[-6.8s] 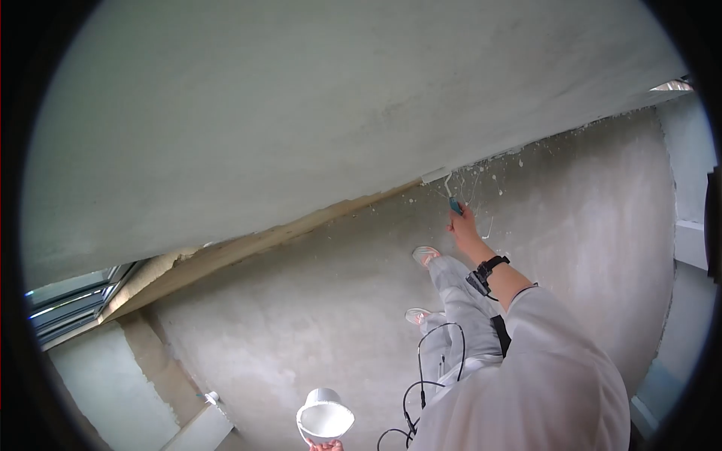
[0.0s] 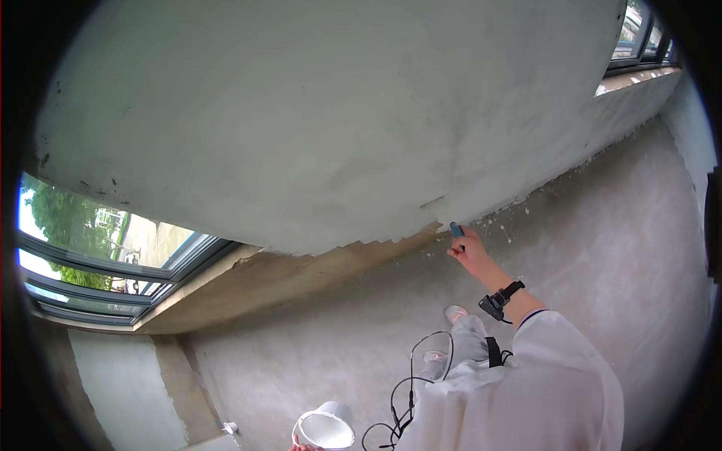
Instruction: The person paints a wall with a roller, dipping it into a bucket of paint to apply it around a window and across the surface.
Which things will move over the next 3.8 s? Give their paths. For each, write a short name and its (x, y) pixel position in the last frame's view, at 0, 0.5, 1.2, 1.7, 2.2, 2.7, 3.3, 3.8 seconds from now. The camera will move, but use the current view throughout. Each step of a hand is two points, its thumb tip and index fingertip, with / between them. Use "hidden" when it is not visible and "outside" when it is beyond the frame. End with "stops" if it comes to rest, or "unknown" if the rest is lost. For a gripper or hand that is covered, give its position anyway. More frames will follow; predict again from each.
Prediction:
small paint roller with blue handle: (446, 215) (474, 187) (465, 196) (459, 203) (462, 193) (437, 218) (443, 196) (351, 283)
small white paint bucket: (326, 427) (315, 423) (315, 425) (323, 409) (324, 397) (323, 396) (308, 402) (278, 407)
left hand: outside (316, 448)/(295, 442) (316, 444)/(304, 438) (311, 430)/(304, 425) (304, 418)/(301, 414) (291, 418)/(296, 420) (286, 421)/(286, 413) (262, 416)/(264, 409)
right hand: (458, 244)/(454, 230) (510, 260)/(497, 217) (498, 245)/(488, 216) (474, 234)/(468, 216) (501, 242)/(487, 213) (450, 244)/(446, 230) (495, 252)/(473, 215) (388, 326)/(382, 311)

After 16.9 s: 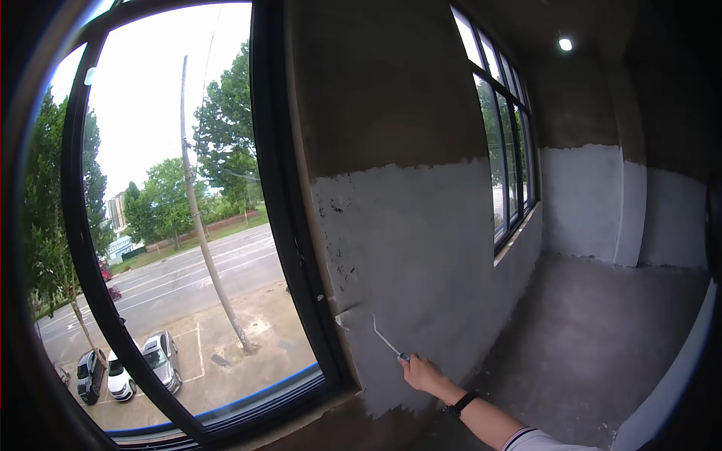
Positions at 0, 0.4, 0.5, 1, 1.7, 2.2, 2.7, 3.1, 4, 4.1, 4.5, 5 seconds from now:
small paint roller with blue handle: hidden outside outside (487, 447) outside outside outside outside outside outside outside (375, 420)
small white paint bucket: hidden outside outside outside outside (473, 447) outside outside outside outside outside outside

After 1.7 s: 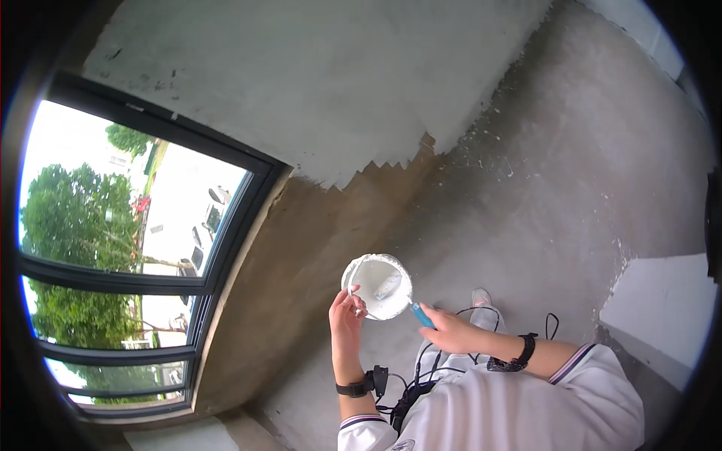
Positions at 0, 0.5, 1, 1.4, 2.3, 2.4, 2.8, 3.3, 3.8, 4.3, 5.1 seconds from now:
small paint roller with blue handle: (405, 300) (403, 283) (394, 292) (387, 292) (334, 282) (326, 283) (305, 291) (296, 214) (317, 197) (282, 199) (282, 211)
small white paint bucket: (377, 286) (390, 269) (369, 276) (368, 286) (285, 280) (281, 281) (278, 291) (269, 319) (274, 366) (275, 363) (284, 388)
left hand: (347, 298)/(357, 287) (376, 299)/(388, 287) (346, 300)/(347, 283) (337, 312)/(342, 294) (294, 304)/(297, 287) (288, 301)/(290, 283) (278, 300)/(279, 289) (260, 331)/(262, 324) (259, 378)/(261, 376) (261, 380)/(262, 378) (271, 400)/(271, 398)
right hand: (424, 327)/(419, 306) (409, 326)/(404, 309) (416, 329)/(404, 316) (401, 328)/(393, 317) (351, 302)/(363, 292) (339, 299)/(354, 294) (322, 307)/(338, 302) (317, 236)/(326, 240) (335, 214)/(341, 216) (302, 216)/(305, 221) (300, 226)/(302, 230)

